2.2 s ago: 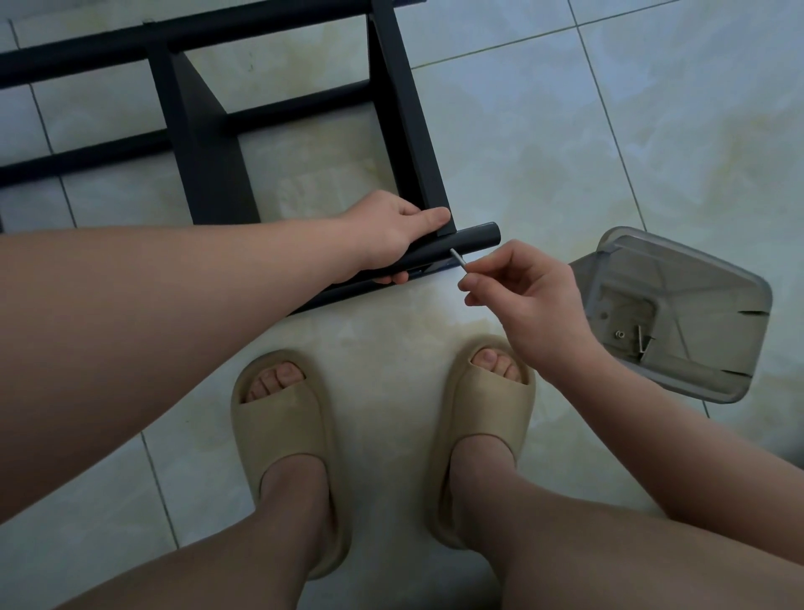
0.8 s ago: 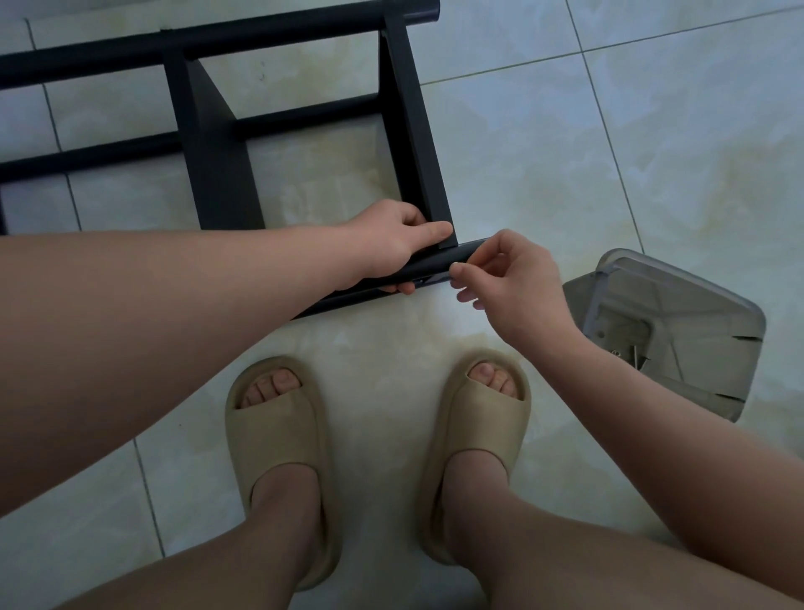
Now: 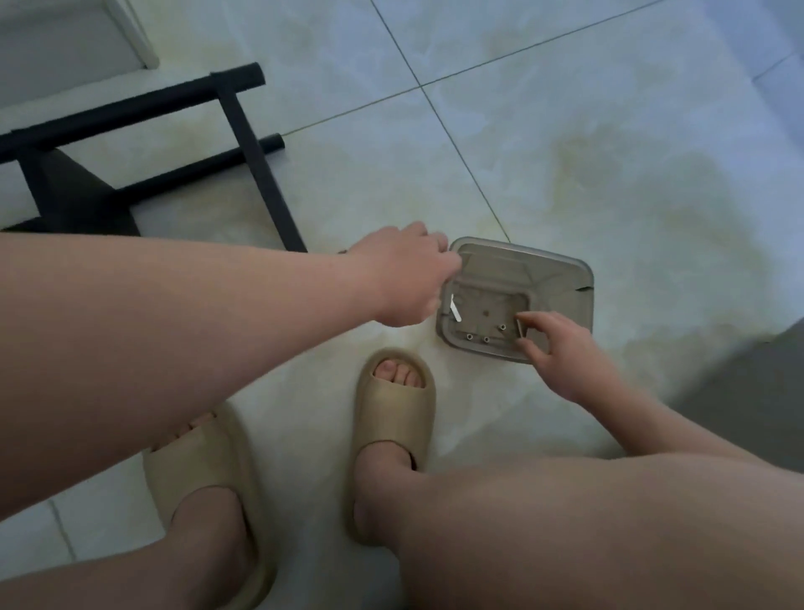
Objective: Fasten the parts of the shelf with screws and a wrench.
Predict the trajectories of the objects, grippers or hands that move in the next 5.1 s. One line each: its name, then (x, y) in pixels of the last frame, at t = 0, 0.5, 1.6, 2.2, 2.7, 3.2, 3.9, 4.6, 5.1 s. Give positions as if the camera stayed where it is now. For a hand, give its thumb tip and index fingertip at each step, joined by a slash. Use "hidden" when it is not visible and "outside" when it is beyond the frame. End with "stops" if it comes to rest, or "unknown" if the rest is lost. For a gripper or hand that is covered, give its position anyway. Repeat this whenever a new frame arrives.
small metal nut: (500, 328) (499, 330) (338, 202) (232, 238) hidden hidden hidden hidden hidden
left hand: (442, 292)/(445, 272) (449, 338)/(447, 338) (310, 160)/(353, 227) (234, 249)/(256, 240) (289, 255)/(305, 266) (289, 274)/(292, 283) (298, 273)/(295, 265) (295, 269)/(293, 266) (295, 266)/(302, 265)
right hand: (521, 345)/(518, 322) (507, 334)/(501, 325) (340, 214)/(334, 200) (290, 294)/(268, 208) (293, 289)/(265, 207) (290, 293)/(250, 216) (287, 290)/(256, 199) (288, 292)/(259, 203) (287, 292)/(259, 205)

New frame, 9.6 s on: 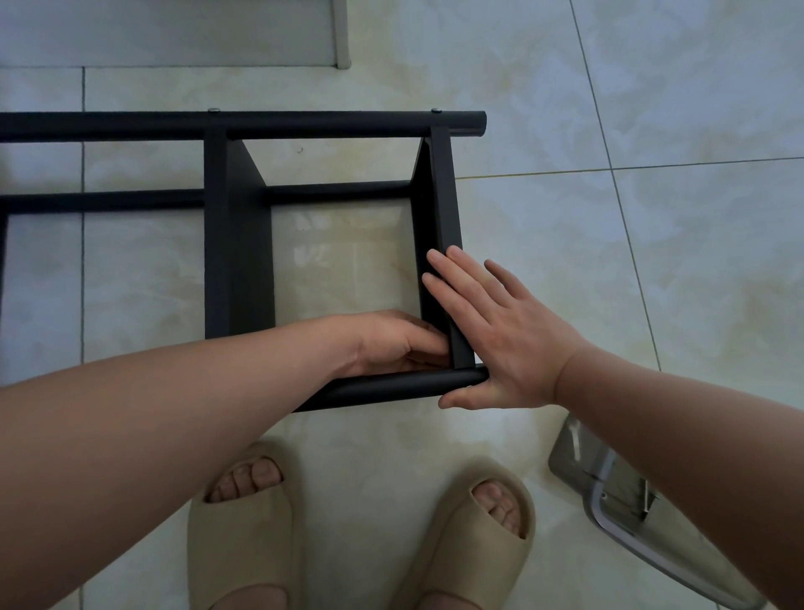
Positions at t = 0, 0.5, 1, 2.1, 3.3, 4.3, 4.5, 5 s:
left hand: (448, 356)/(463, 360) (439, 360)/(458, 355) (434, 372)/(450, 365) (443, 361)/(461, 349) (447, 359)/(465, 359) (440, 366)/(453, 357) (441, 363)/(457, 356) (449, 362)/(461, 359)

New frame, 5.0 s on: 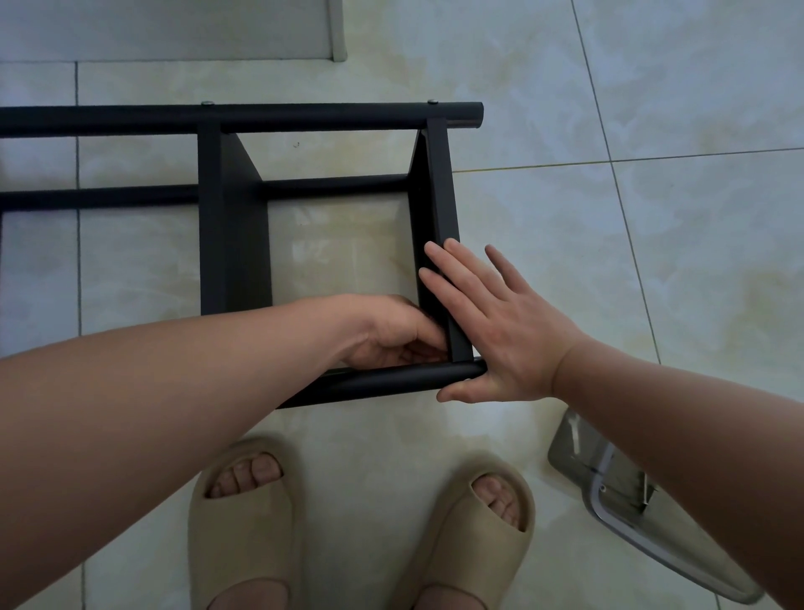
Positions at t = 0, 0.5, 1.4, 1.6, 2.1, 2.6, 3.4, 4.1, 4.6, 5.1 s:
left hand: (447, 356)/(460, 353) (439, 355)/(460, 349) (448, 361)/(461, 370) (445, 361)/(461, 366) (445, 358)/(457, 365) (443, 358)/(462, 357) (440, 357)/(456, 344) (445, 354)/(457, 349) stops

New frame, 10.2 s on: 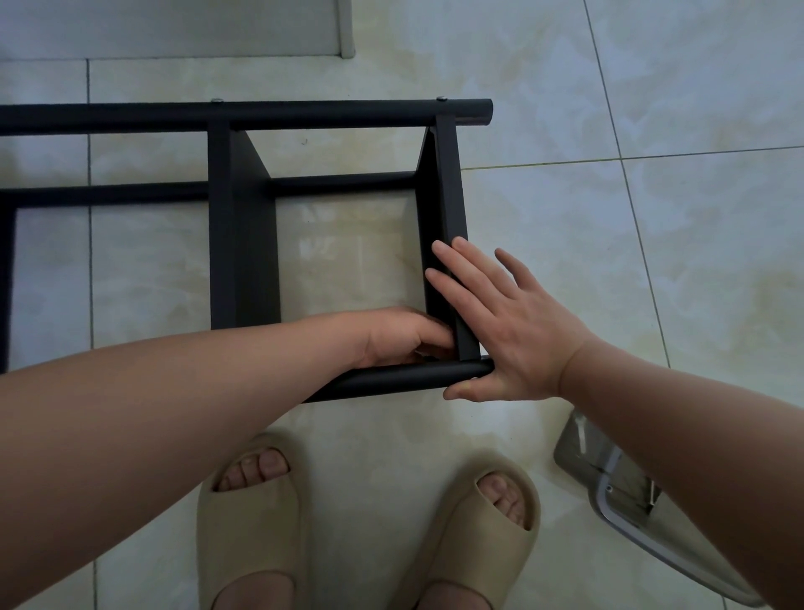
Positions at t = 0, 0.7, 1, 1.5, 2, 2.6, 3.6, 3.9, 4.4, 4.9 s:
left hand: (458, 353)/(469, 355) (457, 355)/(459, 356) (456, 352)/(465, 352) (458, 349)/(463, 351) (455, 346)/(465, 346) (457, 353)/(464, 355) (447, 356)/(459, 355) (455, 355)/(458, 360) (442, 356)/(453, 353) (452, 351)/(464, 353)

